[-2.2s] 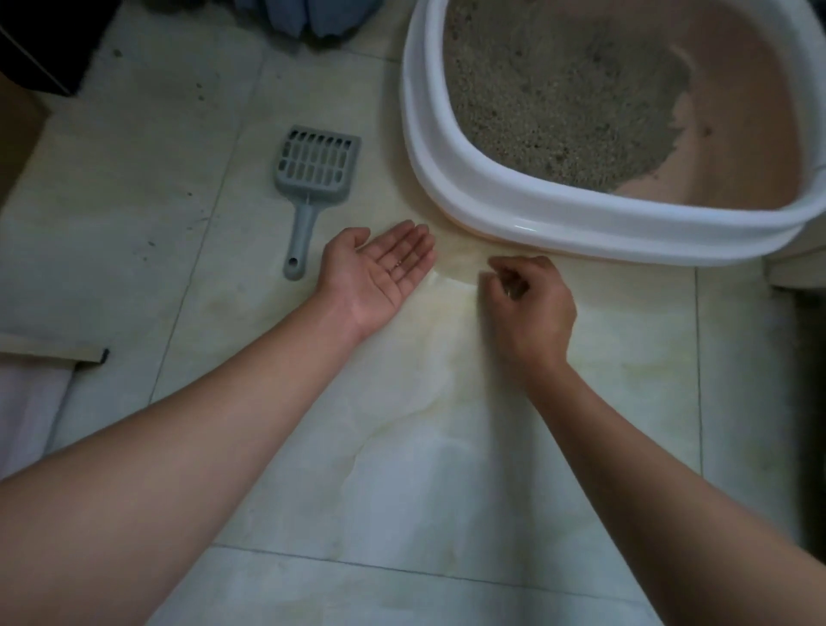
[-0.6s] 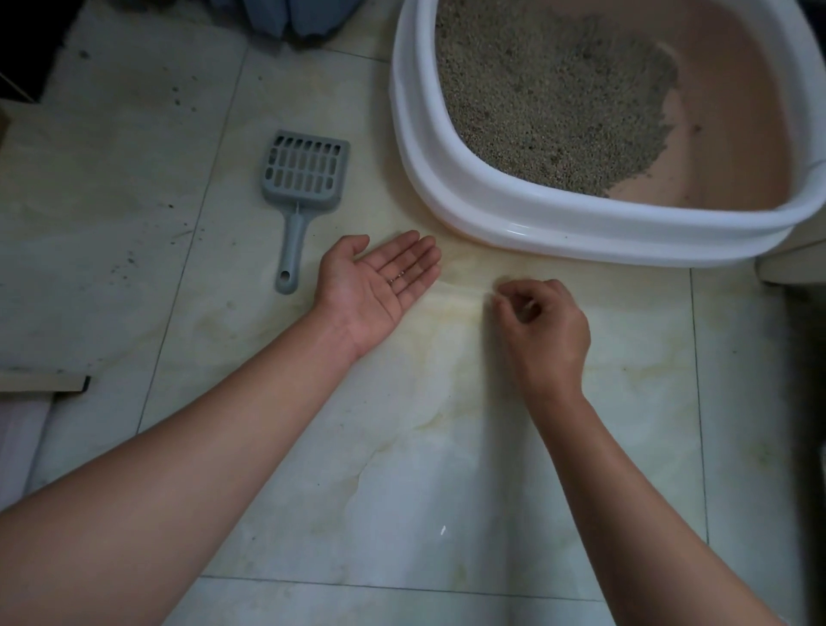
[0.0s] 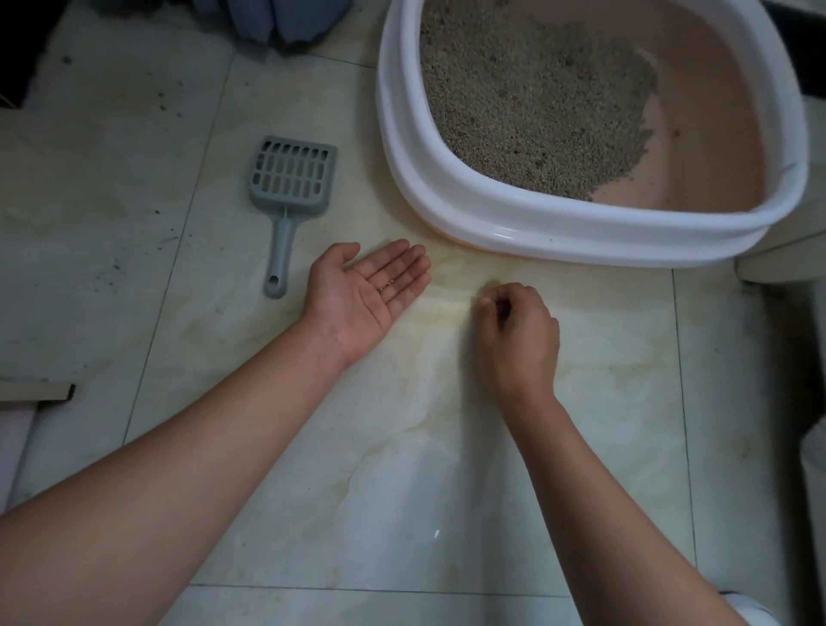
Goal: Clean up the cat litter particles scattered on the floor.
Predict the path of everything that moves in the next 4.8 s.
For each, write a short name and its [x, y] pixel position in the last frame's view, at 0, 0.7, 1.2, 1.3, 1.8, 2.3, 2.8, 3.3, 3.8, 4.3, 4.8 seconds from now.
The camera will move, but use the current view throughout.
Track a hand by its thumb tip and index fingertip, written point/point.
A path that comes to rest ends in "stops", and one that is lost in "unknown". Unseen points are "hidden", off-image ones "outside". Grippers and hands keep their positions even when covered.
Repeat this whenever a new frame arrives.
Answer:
small bunch of cat litter granules: [386, 284] [406, 303] [463, 319] [458, 321] [457, 321] [460, 321] [509, 331] [533, 345] [544, 341] [547, 341] [534, 336]
left hand: [366, 250]/[410, 248] [385, 267]/[430, 268] [448, 282]/[490, 288] [442, 284]/[485, 292] [443, 282]/[485, 294] [446, 284]/[486, 293] [496, 296]/[537, 306] [527, 306]/[564, 320] [537, 304]/[573, 319] [538, 308]/[573, 319] [528, 302]/[568, 312]
right hand: [491, 302]/[485, 308] [461, 291]/[462, 297] [598, 297]/[596, 291] [603, 295]/[601, 287] [607, 267]/[592, 278] [602, 261]/[601, 279] [636, 314]/[630, 312] [720, 351]/[720, 349] [698, 335]/[691, 344] [597, 333]/[589, 333] [621, 369]/[630, 380]

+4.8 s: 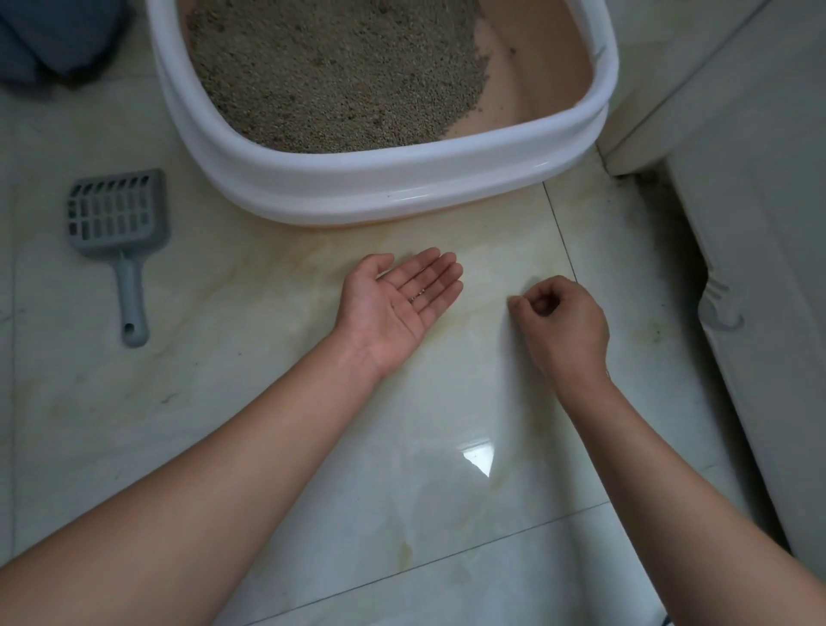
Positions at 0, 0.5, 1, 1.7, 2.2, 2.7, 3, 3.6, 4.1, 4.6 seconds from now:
small bunch of cat litter granules: [417, 296] [421, 296] [441, 300] [443, 301] [454, 305] [459, 307] [452, 307] [413, 282] [297, 260] [150, 253]
left hand: [399, 265]/[441, 261] [404, 263]/[446, 260] [424, 269]/[466, 267] [428, 269]/[468, 268] [439, 274]/[479, 275] [441, 276]/[481, 277] [435, 274]/[474, 276] [389, 246]/[433, 245] [256, 229]/[303, 213] [79, 224]/[149, 192]
right hand: [517, 299]/[528, 306] [526, 285]/[527, 293] [588, 311]/[640, 300] [606, 307]/[620, 286] [649, 324]/[659, 309] [662, 306]/[653, 308] [607, 281]/[601, 286] [430, 261]/[436, 271] [336, 188]/[331, 172] [256, 171]/[229, 163]

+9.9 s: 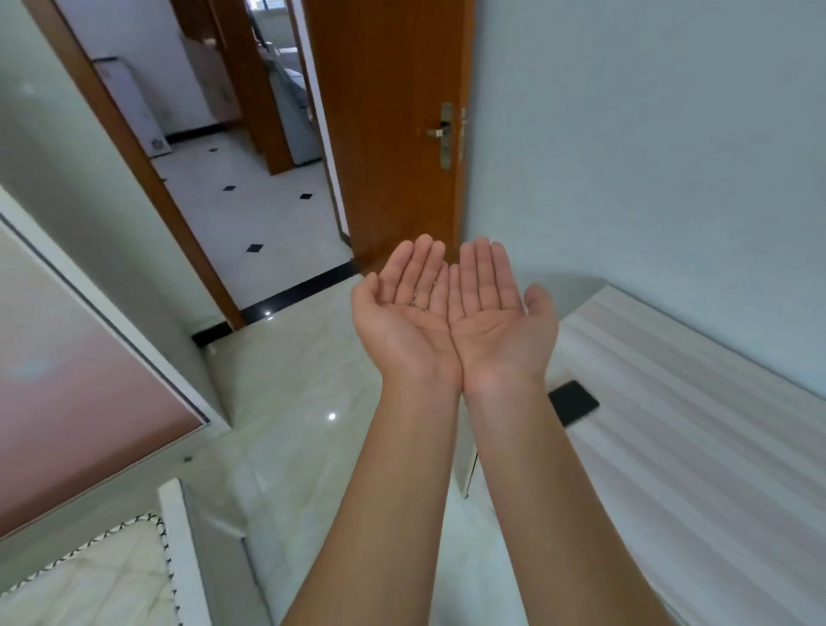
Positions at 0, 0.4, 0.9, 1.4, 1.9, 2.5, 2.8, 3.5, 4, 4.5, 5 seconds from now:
small bunch of cat litter granules: [416, 297] [285, 227] [266, 182] [288, 116] [356, 99] [409, 94] [434, 101] [495, 122] [499, 168] [486, 265] [476, 326]
left hand: [383, 276]/[419, 245] [254, 215]/[282, 190] [243, 170]/[267, 154] [270, 105]/[288, 93] [344, 90]/[363, 80] [402, 82]/[421, 76] [428, 87]/[448, 82] [496, 112]/[510, 108] [504, 158]/[516, 160] [491, 256]/[500, 262] [484, 318]/[490, 329]
right hand: [529, 283]/[484, 247] [368, 209]/[332, 186] [329, 168]/[301, 149] [340, 111]/[318, 94] [396, 99]/[386, 83] [439, 96]/[436, 79] [465, 105]/[463, 88] [511, 129]/[519, 114] [511, 182]/[521, 170] [493, 284]/[503, 276] [482, 343]/[489, 336]

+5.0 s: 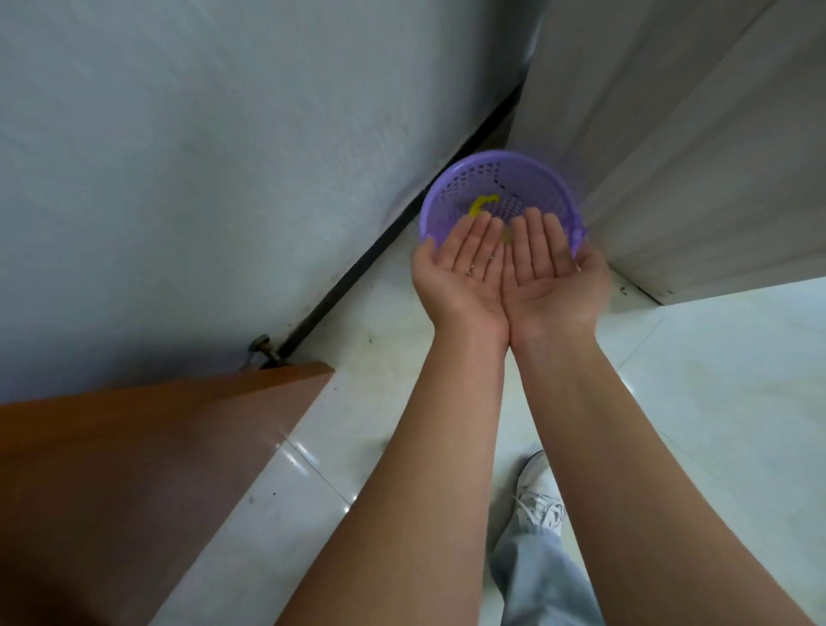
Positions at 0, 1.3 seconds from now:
left hand: [441, 236]/[484, 217] [503, 188]/[515, 210]
right hand: [572, 237]/[536, 211] [546, 207]/[519, 214]

